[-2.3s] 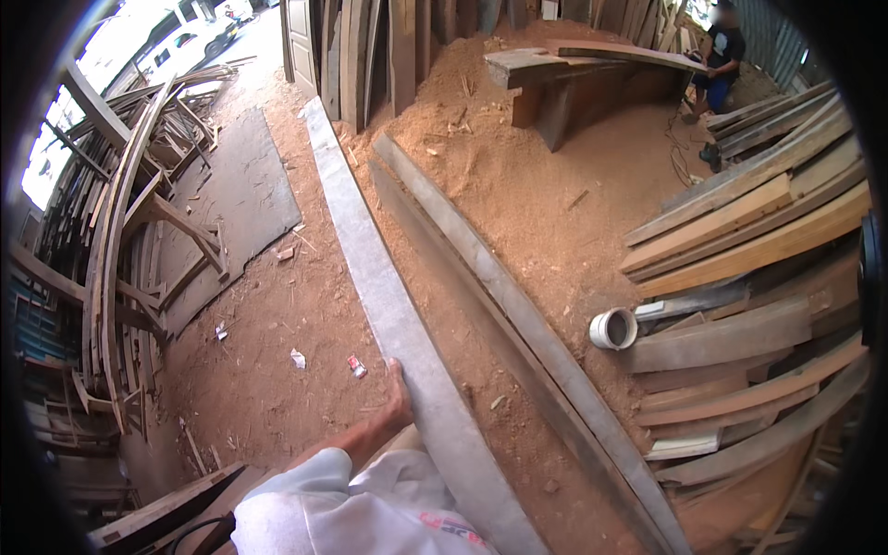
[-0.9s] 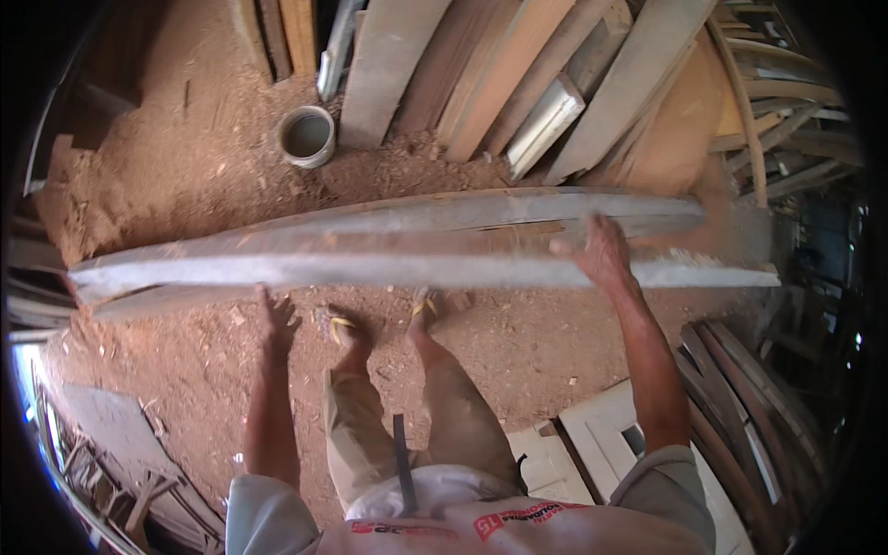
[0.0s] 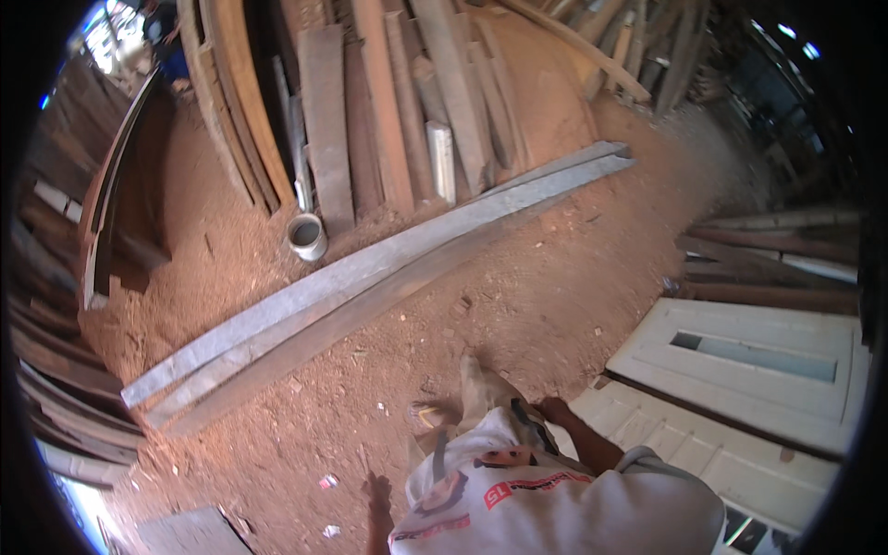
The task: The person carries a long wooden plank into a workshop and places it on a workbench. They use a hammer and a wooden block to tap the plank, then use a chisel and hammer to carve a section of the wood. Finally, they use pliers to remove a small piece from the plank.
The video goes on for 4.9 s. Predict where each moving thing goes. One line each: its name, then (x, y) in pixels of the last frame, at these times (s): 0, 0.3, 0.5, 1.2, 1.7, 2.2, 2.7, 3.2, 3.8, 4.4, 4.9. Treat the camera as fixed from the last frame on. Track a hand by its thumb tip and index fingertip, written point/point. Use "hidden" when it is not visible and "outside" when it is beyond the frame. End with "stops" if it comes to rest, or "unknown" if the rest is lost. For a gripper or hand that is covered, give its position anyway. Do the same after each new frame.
pale grey wooden plank: (382, 259) (382, 259) (382, 259) (382, 259) (382, 259) (382, 259) (382, 259) (382, 259) (382, 259) (585, 167) (556, 156)
left hand: (365, 468)/(374, 477) (380, 451)/(391, 453) (406, 455)/(403, 464) (438, 378)/(435, 388) (631, 230)/(620, 233) (592, 245)/(583, 257) (597, 221)/(590, 233) (617, 93)/(611, 97) (607, 83)/(599, 73) (607, 85)/(596, 82) (618, 80)/(606, 72)
right hand: (528, 411)/(540, 412) (542, 360)/(548, 359) (563, 402)/(566, 406) (599, 370)/(599, 364) (645, 368)/(641, 379) (684, 298)/(686, 306) (679, 221)/(678, 230) (684, 209)/(685, 216) (638, 164)/(638, 171) (615, 180)/(618, 189) (622, 179)/(622, 185)

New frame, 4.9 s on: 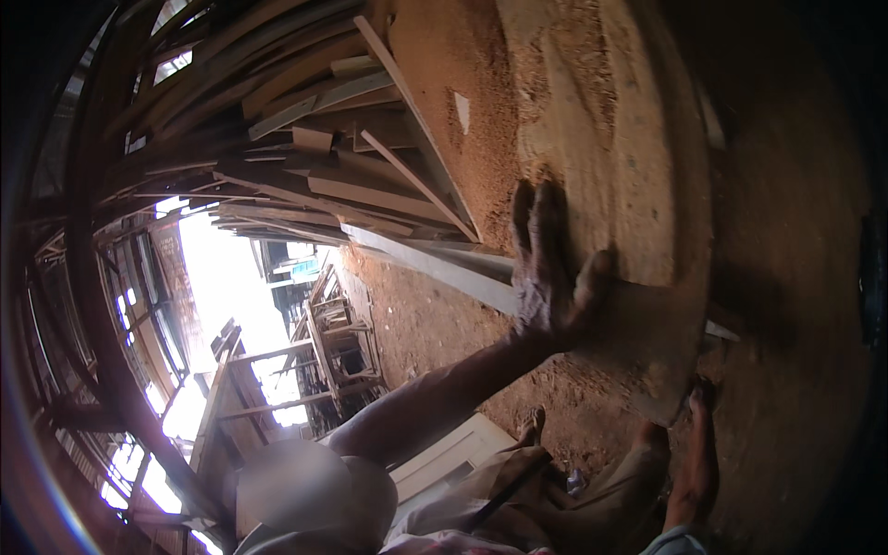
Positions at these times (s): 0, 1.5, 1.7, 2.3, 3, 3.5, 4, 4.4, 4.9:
pale grey wooden plank: (458, 277) (401, 174) stops
left hand: (607, 255)/(545, 183) (538, 435)/(545, 415) (472, 430)/(476, 427) (438, 451)/(448, 452) (450, 420)/(462, 423) (375, 379)/(384, 379) (399, 390)/(406, 392) (387, 380)/(394, 380) (362, 370)/(366, 369)
right hand: (694, 373)/(699, 375) (677, 510)/(683, 515) (597, 475)/(608, 481) (525, 375)/(542, 379) (401, 325)/(405, 317) (396, 323)/(404, 317) (368, 318)/(372, 315) (366, 325)/(369, 320) (356, 334)/(360, 331)

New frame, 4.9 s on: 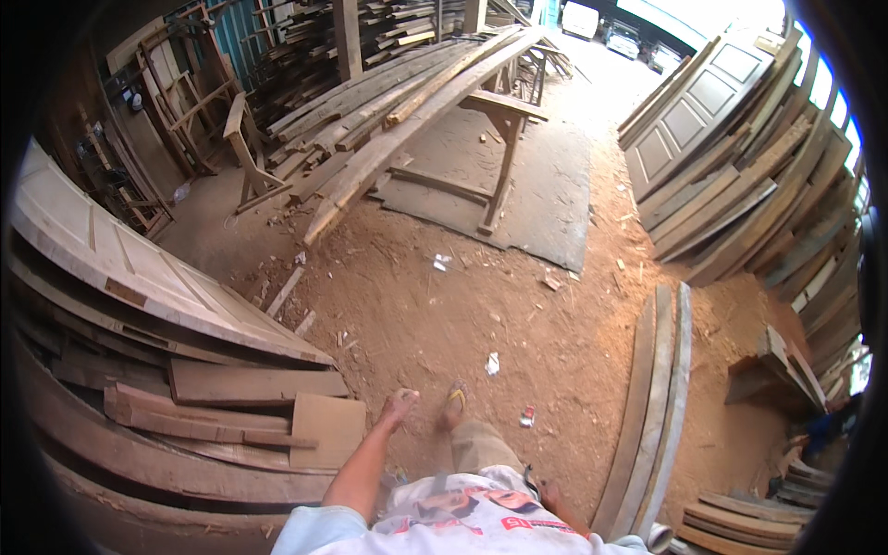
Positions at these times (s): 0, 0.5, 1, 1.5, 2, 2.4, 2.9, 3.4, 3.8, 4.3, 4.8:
long wide brown plank with a broken tapered end: (452, 93) (452, 93) (452, 93) (452, 93) (452, 93) (413, 60) (398, 60) (402, 61) (427, 70) (454, 72) (460, 77)
narrow light-brown wooden batten: (447, 75) (447, 75) (447, 75) (447, 75) (447, 75) (447, 75) (436, 76) (428, 67) (428, 67) (442, 78) (442, 78)
left hand: (415, 391)/(414, 393) (320, 368)/(325, 379) (280, 257)/(285, 271) (319, 248)/(325, 265) (316, 250)/(316, 261) (381, 143)/(372, 141) (413, 138)/(399, 129) (402, 127)/(391, 121) (403, 122)/(392, 116) (422, 180)/(409, 173) (428, 262)/(418, 263)
right hand: (532, 481)/(535, 489) (509, 372)/(515, 380) (491, 324)/(490, 332) (428, 288)/(431, 300) (376, 253)/(377, 272) (346, 258)/(343, 276) (328, 247)/(327, 262) (329, 244)/(330, 259) (377, 263)/(375, 279) (407, 272)/(403, 292) (404, 274)/(403, 294)

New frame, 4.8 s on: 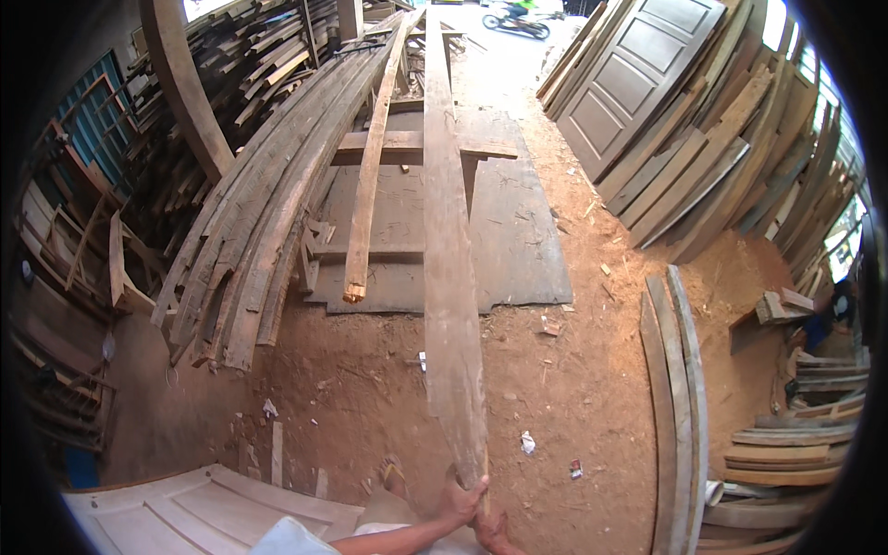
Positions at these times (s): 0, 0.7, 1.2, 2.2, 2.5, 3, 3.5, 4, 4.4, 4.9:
long wide brown plank with a broken tapered end: (444, 194) (432, 223) (429, 218) (438, 220) (438, 213) (493, 221) (531, 239) (497, 231) (511, 232) (524, 213)
left hand: (487, 478)/(462, 462) (431, 479)/(430, 465) (288, 383)/(247, 356) (417, 421)/(398, 401) (414, 398)/(427, 402) (503, 416)/(507, 412) (446, 345)/(440, 365) (493, 267)/(484, 290) (503, 301)/(497, 320) (526, 303)/(510, 328)
right hand: (467, 502)/(468, 508) (424, 508)/(430, 503) (439, 502)/(436, 508) (430, 502)/(434, 509) (417, 500)/(421, 505) (519, 516)/(517, 508) (534, 531)/(533, 529) (535, 528)/(537, 535) outside (565, 548)/(556, 552)

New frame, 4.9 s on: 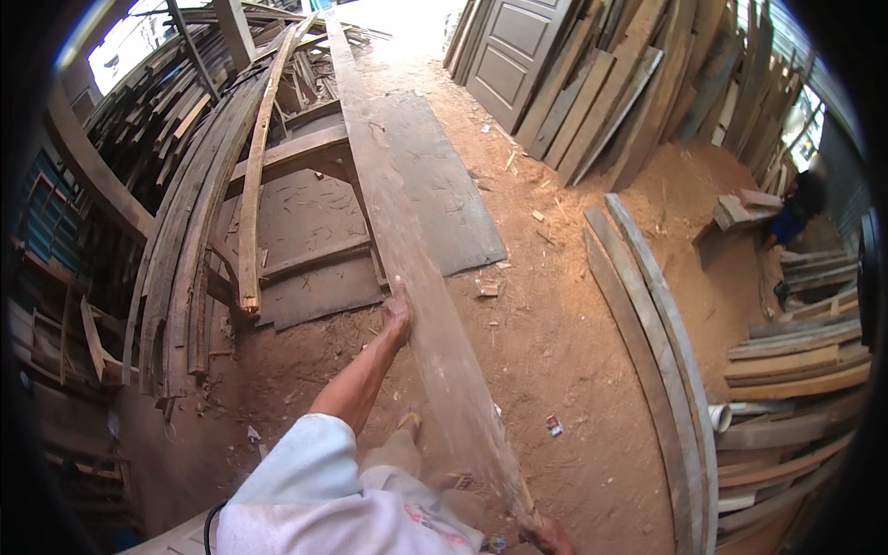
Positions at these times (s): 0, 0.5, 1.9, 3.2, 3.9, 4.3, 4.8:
long wide brown plank with a broken tapered end: (382, 187) (366, 189) (342, 176) (347, 212) (356, 264) (370, 256) (372, 218)
left hand: (400, 275)/(404, 302) (365, 283)/(401, 286) (376, 308)/(342, 280) (385, 299)/(347, 275) (409, 394)/(363, 369) (403, 389)/(369, 364) (406, 401)/(365, 376)
right hand: (525, 519)/(523, 522) (482, 503)/(487, 505) (448, 486)/(458, 487) (459, 528)/(476, 518) outside outside (595, 486)/(584, 482)

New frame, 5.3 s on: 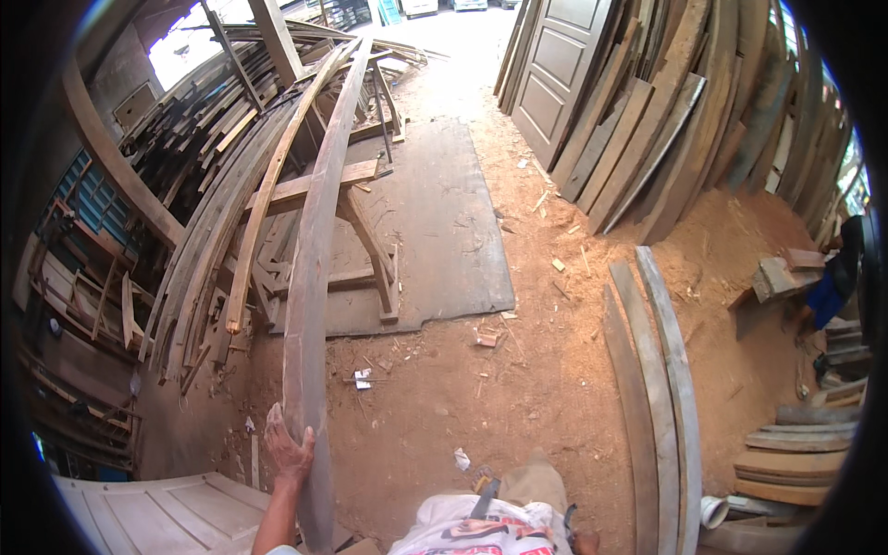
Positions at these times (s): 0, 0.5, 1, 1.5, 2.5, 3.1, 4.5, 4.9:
long wide brown plank with a broken tapered end: (319, 208) (295, 206) (295, 206) (295, 206) (295, 206) (363, 58) (364, 66) (363, 67)
left hand: (309, 430)/(279, 403) (447, 402)/(431, 398) (450, 359)/(444, 373) (432, 170)/(423, 180) (409, 143)/(405, 153) (365, 65)/(354, 59) (367, 75)/(353, 74) (366, 74)/(353, 77)
right hand: (577, 519)/(579, 521) (595, 399)/(597, 401) (589, 275)/(593, 283) (545, 205)/(546, 213) (469, 108)/(473, 113) (420, 68)/(424, 71) (370, 57)/(371, 60) (369, 57)/(369, 60)

